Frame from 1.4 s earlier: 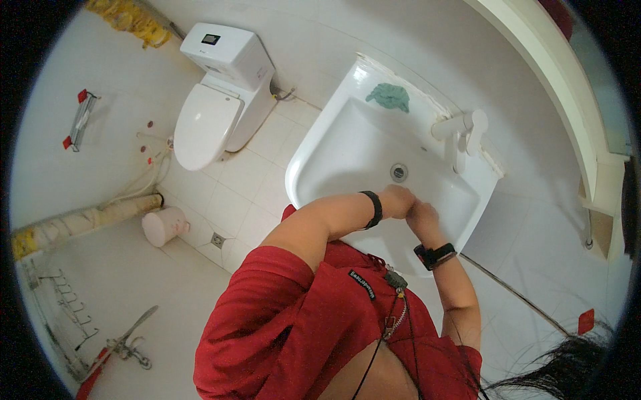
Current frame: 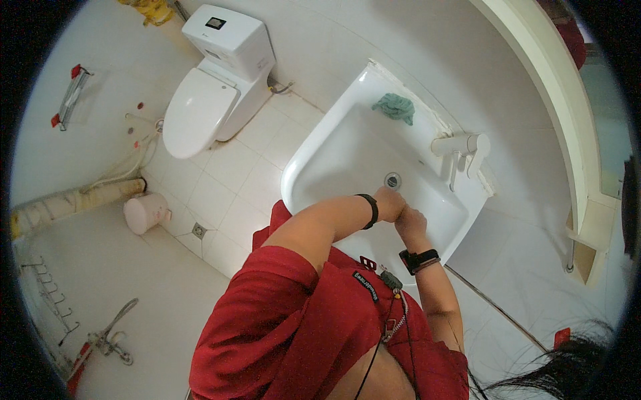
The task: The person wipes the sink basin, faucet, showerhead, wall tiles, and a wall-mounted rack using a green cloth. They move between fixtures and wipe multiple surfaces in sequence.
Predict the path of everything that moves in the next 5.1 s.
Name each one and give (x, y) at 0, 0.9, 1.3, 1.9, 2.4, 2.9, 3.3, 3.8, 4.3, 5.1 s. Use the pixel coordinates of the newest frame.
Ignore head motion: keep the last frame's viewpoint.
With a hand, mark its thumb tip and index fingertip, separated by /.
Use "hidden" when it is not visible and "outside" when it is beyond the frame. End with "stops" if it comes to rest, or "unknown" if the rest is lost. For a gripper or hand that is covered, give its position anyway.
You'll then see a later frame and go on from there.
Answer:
green cloth: hidden (398, 215) (392, 216) (408, 227) (409, 226) (392, 186) (374, 246) (357, 265) (178, 222) (85, 227)
green cloth: (395, 108) (395, 108) (395, 108) (402, 112) (397, 139) (371, 207) (360, 220) (281, 244) (104, 261) (102, 265)
left hand: (394, 213)/(391, 211) (392, 209)/(390, 207) (389, 213)/(389, 210) (390, 117)/(396, 103) (394, 130)/(395, 135) (367, 216)/(390, 193) (355, 231)/(351, 226) (241, 241)/(257, 221) (108, 258)/(106, 243) (93, 234)/(90, 224)
right hand: (400, 214)/(403, 215) (387, 221)/(393, 218) (379, 223)/(384, 221) (413, 224)/(403, 226) (421, 223)/(414, 214) (397, 204)/(383, 194) (379, 228)/(375, 219) (361, 245)/(352, 233) (170, 216)/(167, 200) (78, 223)/(69, 229)

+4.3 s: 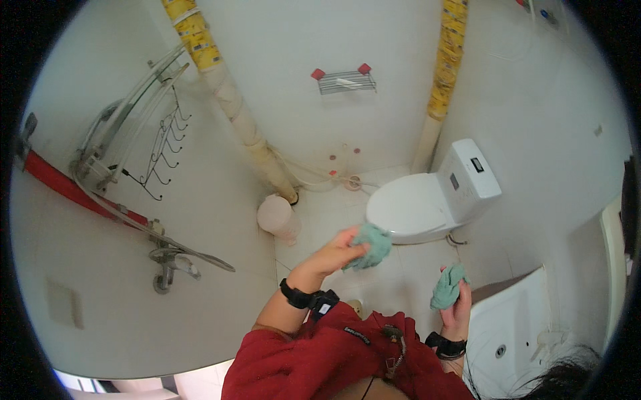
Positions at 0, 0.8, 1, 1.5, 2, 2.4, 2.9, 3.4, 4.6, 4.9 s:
green cloth: (449, 286) (321, 187) (310, 164) (291, 179) (243, 234) (222, 240) (237, 237) (211, 252) (185, 256) (182, 256)
green cloth: (369, 246) (305, 234) (296, 188) (280, 220) (243, 267) (215, 288) (179, 275) (177, 283) (162, 279) (164, 280)
left hand: (367, 247)/(377, 236) (322, 201)/(320, 189) (299, 172)/(295, 172) (273, 183)/(267, 185) (223, 236)/(221, 239) (204, 283)/(195, 285) (174, 283)/(164, 279) (177, 278)/(171, 272) (170, 277)/(163, 268) (176, 278)/(170, 269)
right hand: (454, 279)/(448, 266) (320, 176)/(303, 165) (310, 158)/(302, 153) (297, 164)/(293, 166) (244, 210)/(243, 225) (215, 216)/(208, 234) (228, 214)/(222, 229) (214, 232)/(207, 238) (193, 267)/(181, 255) (189, 258)/(180, 248)

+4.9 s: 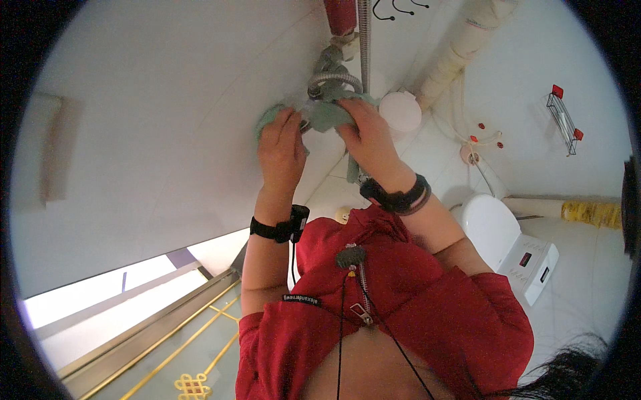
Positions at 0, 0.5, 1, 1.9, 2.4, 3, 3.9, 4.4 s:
green cloth: (337, 114) (343, 154) (343, 150) (318, 151) (316, 148) (336, 82) (337, 90) (335, 158)
green cloth: (273, 122) (267, 130) stops
left hand: (295, 132)/(299, 115) (293, 131)/(297, 115) (296, 135)/(298, 119) (293, 132)/(294, 117) (299, 131)/(290, 105) (298, 132)/(294, 107) (298, 133)/(293, 111) (300, 136)/(291, 102)
right hand: (347, 127)/(344, 103) (356, 114)/(344, 122) (357, 109)/(346, 120) (338, 107)/(328, 110) (338, 103)/(329, 108) (331, 102)/(334, 78) (334, 100)/(332, 89) (353, 112)/(336, 117)

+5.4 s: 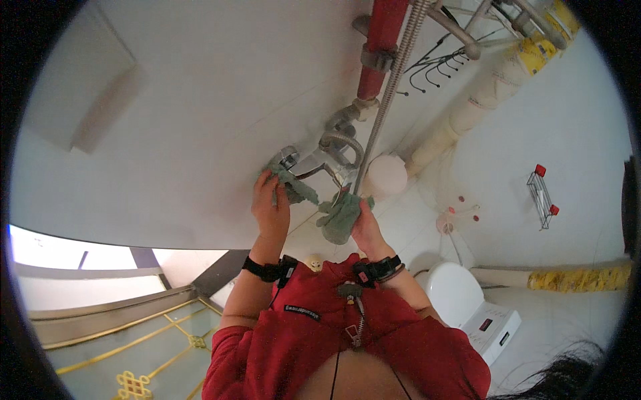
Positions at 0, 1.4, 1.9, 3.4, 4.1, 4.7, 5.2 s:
green cloth: (342, 216) (387, 177) (369, 139) (351, 160) (353, 161) (350, 158) (341, 145)
green cloth: (289, 184) (292, 168) (301, 173) (292, 171) (293, 181) (284, 181) (306, 190)
left hand: (280, 187)/(278, 178) (320, 180)/(321, 172) (328, 174)/(327, 169) (315, 171)/(310, 167) (325, 174)/(320, 167) (311, 178)/(306, 170) (292, 181)/(276, 179)
right hand: (362, 198)/(340, 196) (424, 174)/(402, 156) (386, 134)/(368, 127) (353, 140)/(339, 143) (353, 142)/(342, 146) (352, 144)/(337, 145) (343, 148)/(330, 139)

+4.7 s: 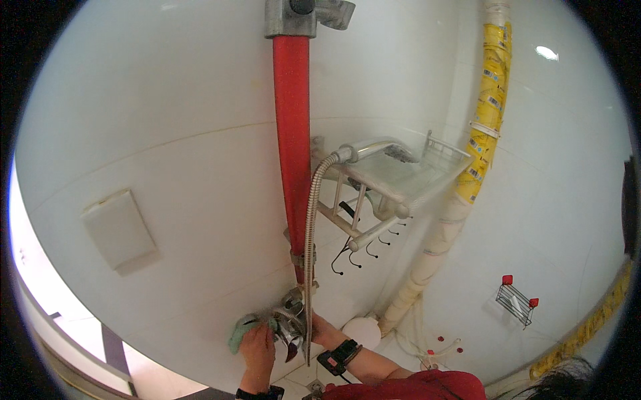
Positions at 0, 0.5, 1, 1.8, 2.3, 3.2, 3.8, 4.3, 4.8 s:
green cloth: (306, 322) (297, 311) (300, 314) (306, 320) (309, 323) (324, 354) (306, 342) (302, 350) (302, 350)
green cloth: (246, 333) (265, 343) (263, 342) (272, 346) (274, 343) (279, 367) (265, 325) (269, 326) (246, 319)
left hand: (269, 334)/(265, 328) (254, 334)/(242, 331) (243, 334)/(255, 325) (247, 336)/(261, 328) (257, 337)/(269, 328) (265, 350)/(278, 354) (259, 323)/(257, 300) (261, 315)/(263, 308) (264, 332)/(264, 324)
right hand: (306, 310)/(296, 311) (298, 313)/(290, 306) (298, 313)/(290, 310) (305, 302)/(293, 307) (312, 309)/(299, 313) (311, 373)/(308, 357) (288, 358)/(288, 346) (281, 363)/(284, 351) (283, 359)/(286, 347)

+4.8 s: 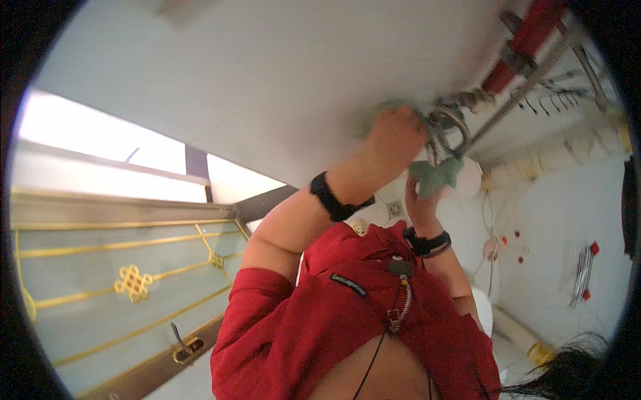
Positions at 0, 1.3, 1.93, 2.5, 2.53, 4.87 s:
green cloth: (435, 175) (468, 155) (457, 167) (440, 177) (443, 175) (443, 169)
green cloth: (389, 116) (402, 123) (403, 122) (400, 120) (398, 120) (394, 126)
left hand: (410, 139)/(413, 129) (427, 155)/(424, 134) (430, 151)/(425, 138) (422, 150)/(420, 137) (421, 149)/(419, 137) (147, 332)/(94, 349)
right hand: (408, 178)/(417, 165) (430, 162)/(444, 147) (432, 168)/(450, 160) (423, 173)/(436, 162) (426, 171)/(438, 161) (426, 165)/(442, 155)

